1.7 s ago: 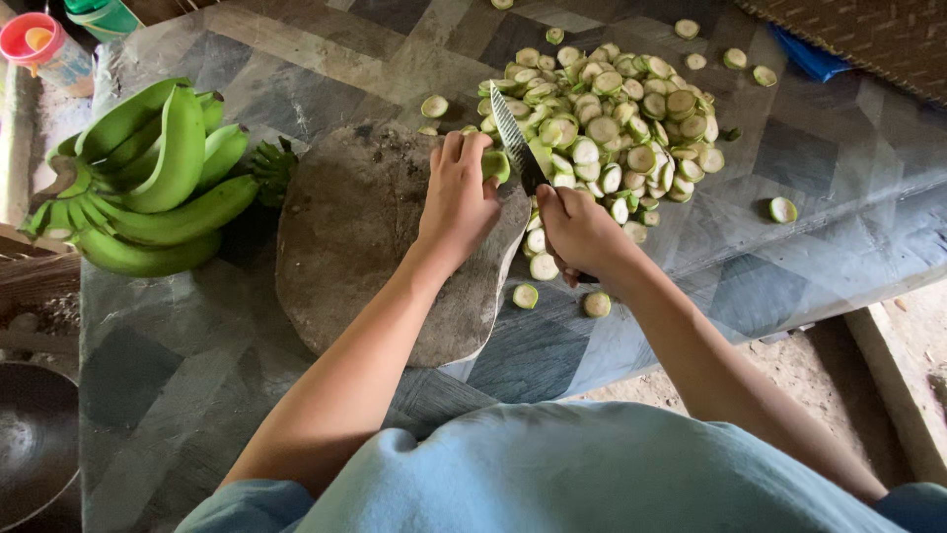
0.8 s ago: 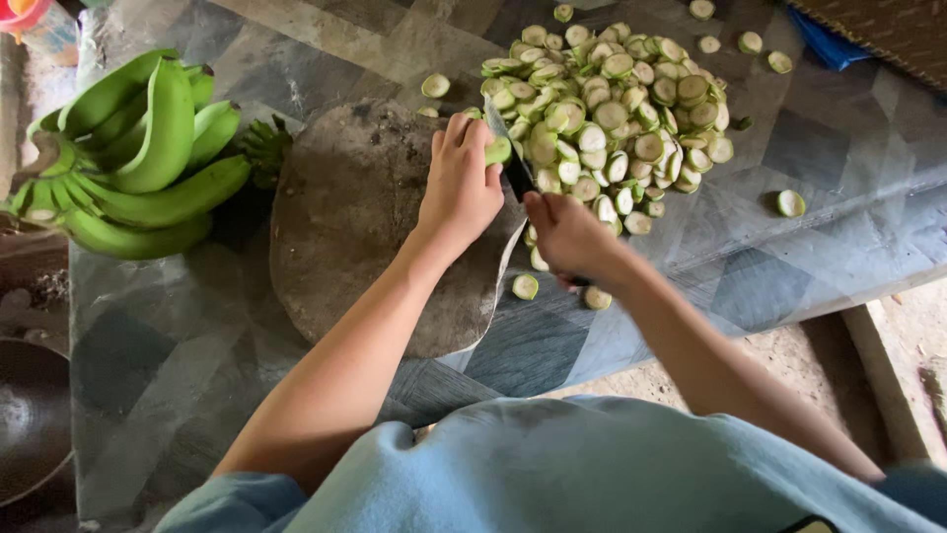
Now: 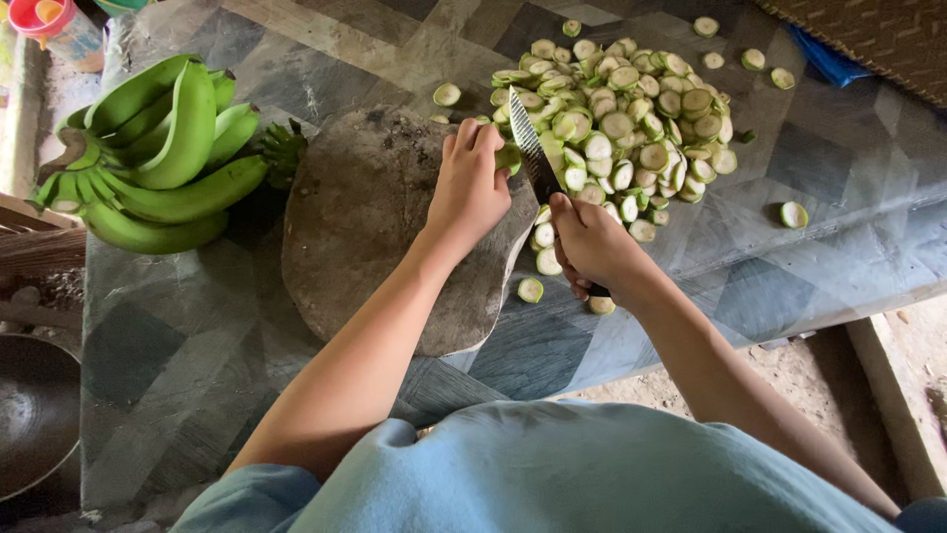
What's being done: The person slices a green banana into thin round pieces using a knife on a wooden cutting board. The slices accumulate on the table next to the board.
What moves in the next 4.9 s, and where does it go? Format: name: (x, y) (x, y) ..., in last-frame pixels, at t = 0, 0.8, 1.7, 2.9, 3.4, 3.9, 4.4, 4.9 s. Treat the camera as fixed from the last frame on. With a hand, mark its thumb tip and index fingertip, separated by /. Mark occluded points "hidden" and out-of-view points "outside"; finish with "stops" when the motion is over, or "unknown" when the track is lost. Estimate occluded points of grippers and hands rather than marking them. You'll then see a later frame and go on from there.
kitchen knife with black handle: (534, 155) (533, 156) (515, 156) (528, 159) (511, 165) (538, 156) (535, 162) (532, 166)
right hand: (553, 194)/(555, 236) (551, 200)/(556, 245) (537, 204)/(555, 221) (544, 204)/(561, 207) (520, 214)/(540, 209) (554, 205)/(576, 202) (547, 213)/(563, 211) (546, 219)/(567, 218)

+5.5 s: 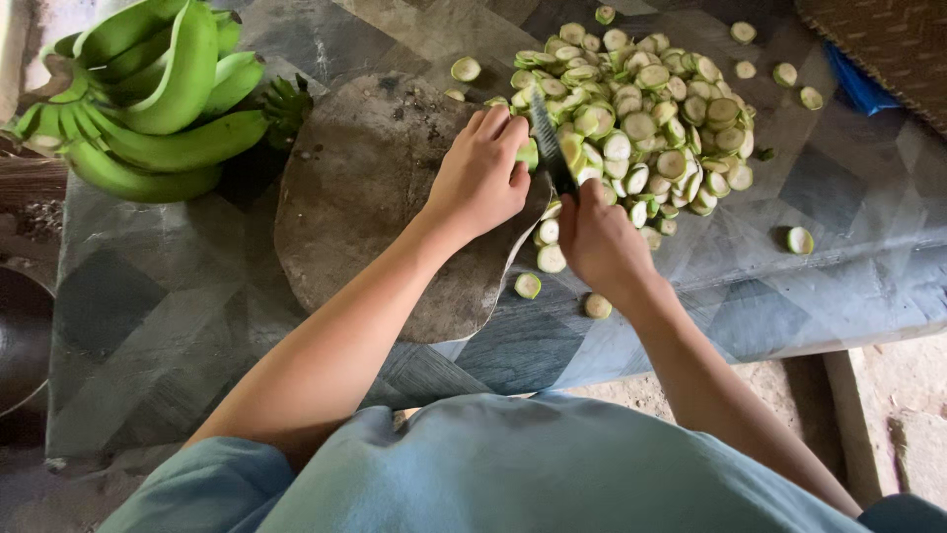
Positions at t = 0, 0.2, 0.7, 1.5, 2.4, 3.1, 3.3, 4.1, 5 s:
kitchen knife with black handle: (552, 151) (565, 135) (551, 149) (532, 160) (547, 144) (528, 151) (549, 152) (548, 138) (546, 149)
right hand: (561, 201)/(583, 201) (572, 193)/(594, 198) (562, 204)/(585, 208) (545, 212)/(568, 205) (559, 197)/(580, 203) (534, 204)/(556, 198) (569, 202)/(591, 199) (562, 197)/(581, 200) (558, 202)/(578, 202)

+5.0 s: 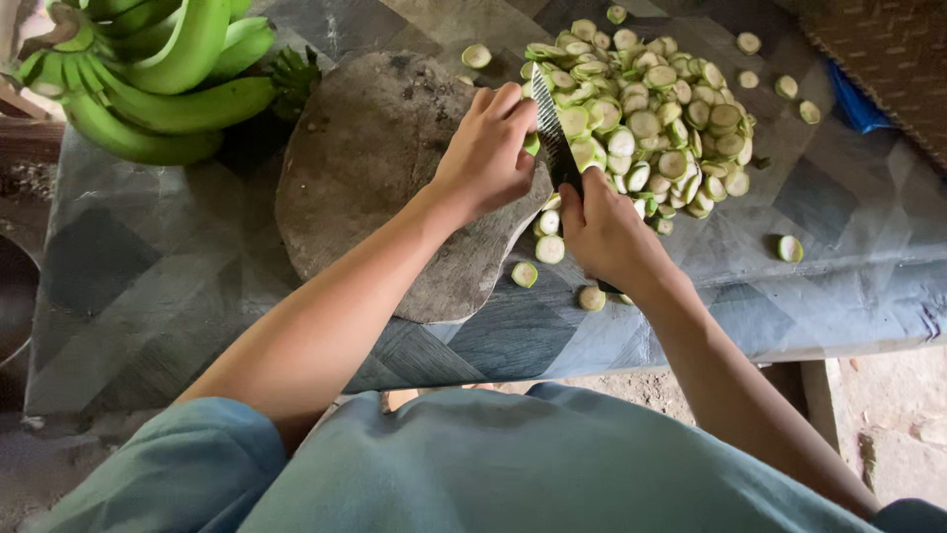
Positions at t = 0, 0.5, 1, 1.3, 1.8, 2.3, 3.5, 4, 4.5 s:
kitchen knife with black handle: (553, 136) (548, 157) (555, 126) (556, 133) (543, 166) (556, 137) (543, 136) (553, 157) (568, 130)
right hand: (562, 190)/(581, 192) (564, 202)/(583, 200) (564, 176)/(584, 186) (568, 189)/(587, 193) (546, 202)/(564, 200) (565, 192)/(581, 198) (548, 190)/(568, 190) (568, 201)/(589, 198) (579, 177)/(601, 184)

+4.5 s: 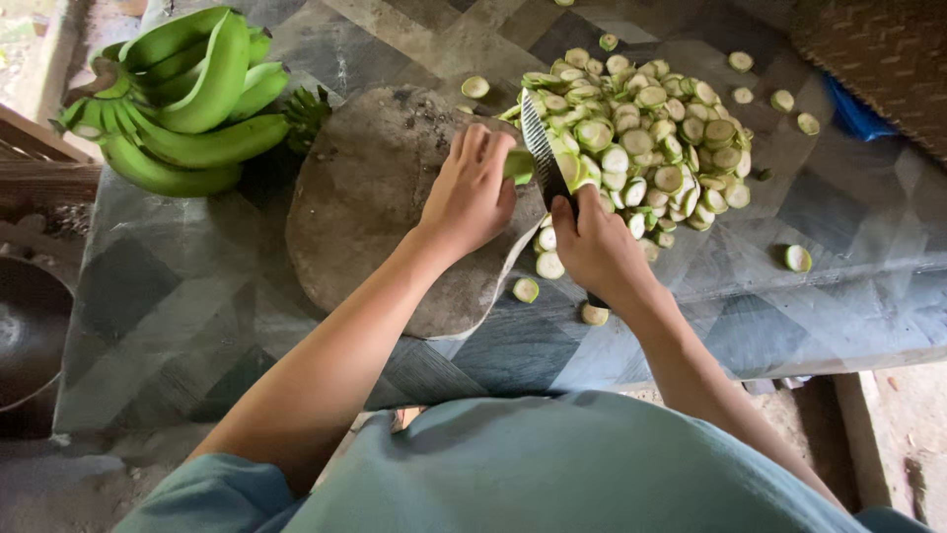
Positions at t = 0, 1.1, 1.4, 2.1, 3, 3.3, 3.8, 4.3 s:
kitchen knife with black handle: (543, 158) (514, 161) (513, 163) (603, 168) (653, 110) (563, 136) (540, 156) (539, 160)
pile of banana slices: (641, 145) (641, 145) (641, 145) (628, 137) (611, 138) (625, 131) stops
right hand: (555, 201)/(578, 207) (528, 208)/(545, 201) (529, 212)/(547, 205) (618, 211)/(631, 213) (665, 141)/(673, 162) (580, 192)/(581, 212) (558, 218)/(578, 222) (559, 220)/(579, 223)

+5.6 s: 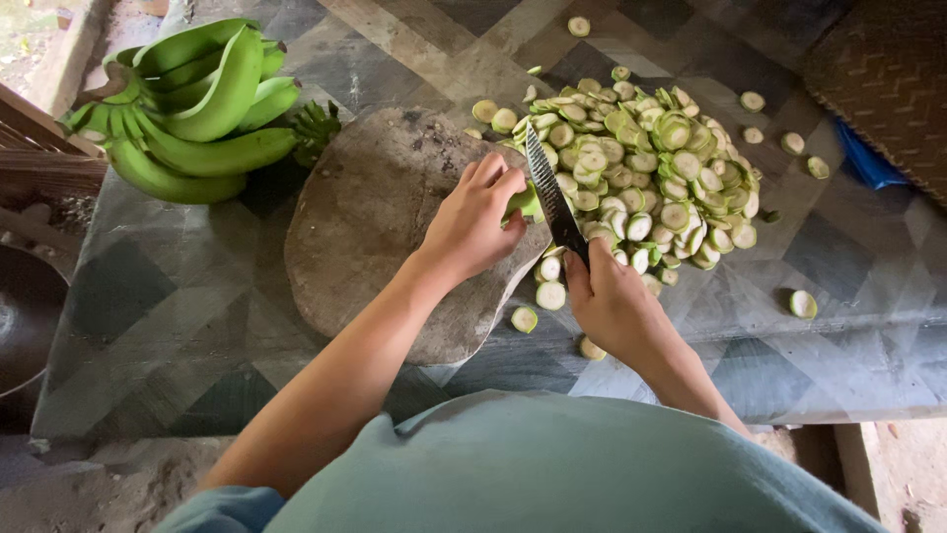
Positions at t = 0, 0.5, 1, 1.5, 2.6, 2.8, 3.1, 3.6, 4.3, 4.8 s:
kitchen knife with black handle: (553, 197) (529, 200) (624, 172) (566, 200) (536, 196) (530, 190) (519, 201) (533, 172) (532, 197) (520, 205)
green banana piece: (522, 200) (522, 198) (522, 196) (509, 191) (504, 195) stops
right hand: (570, 260)/(589, 264) (537, 248)/(558, 249) (628, 214)/(648, 225) (582, 251)/(604, 237) (552, 248)/(577, 255) (549, 243)/(572, 249) (533, 247)/(555, 249) (551, 230)/(574, 235) (548, 249)/(574, 255) (545, 246)/(567, 249)

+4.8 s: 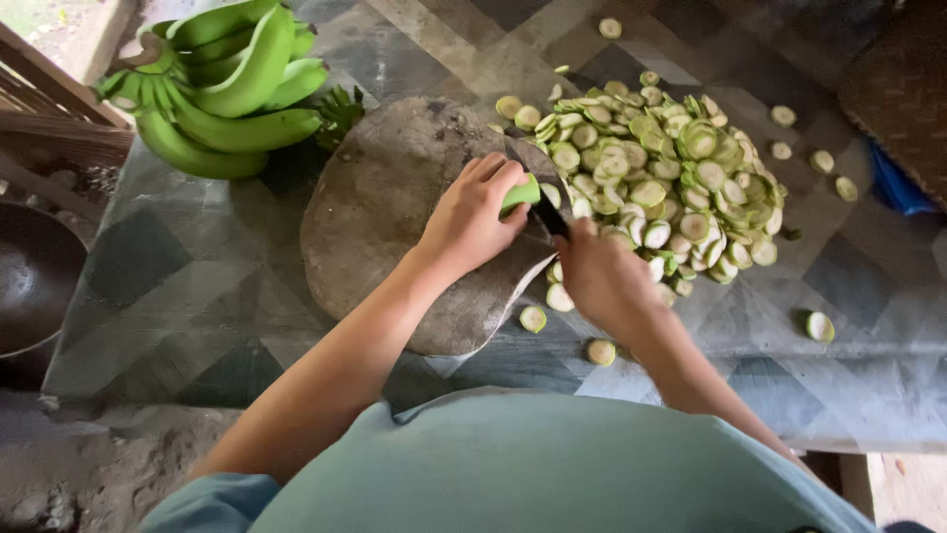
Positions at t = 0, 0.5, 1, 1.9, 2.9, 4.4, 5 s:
kitchen knife with black handle: (540, 200) (574, 208) (553, 187) (555, 194) (612, 138) (556, 196) (544, 201)
right hand: (562, 242)/(584, 248) (583, 239)/(606, 244) (561, 233)/(584, 249) (569, 245)/(592, 249) (606, 210)/(623, 222) (568, 246)/(590, 255) (555, 246)/(579, 247)

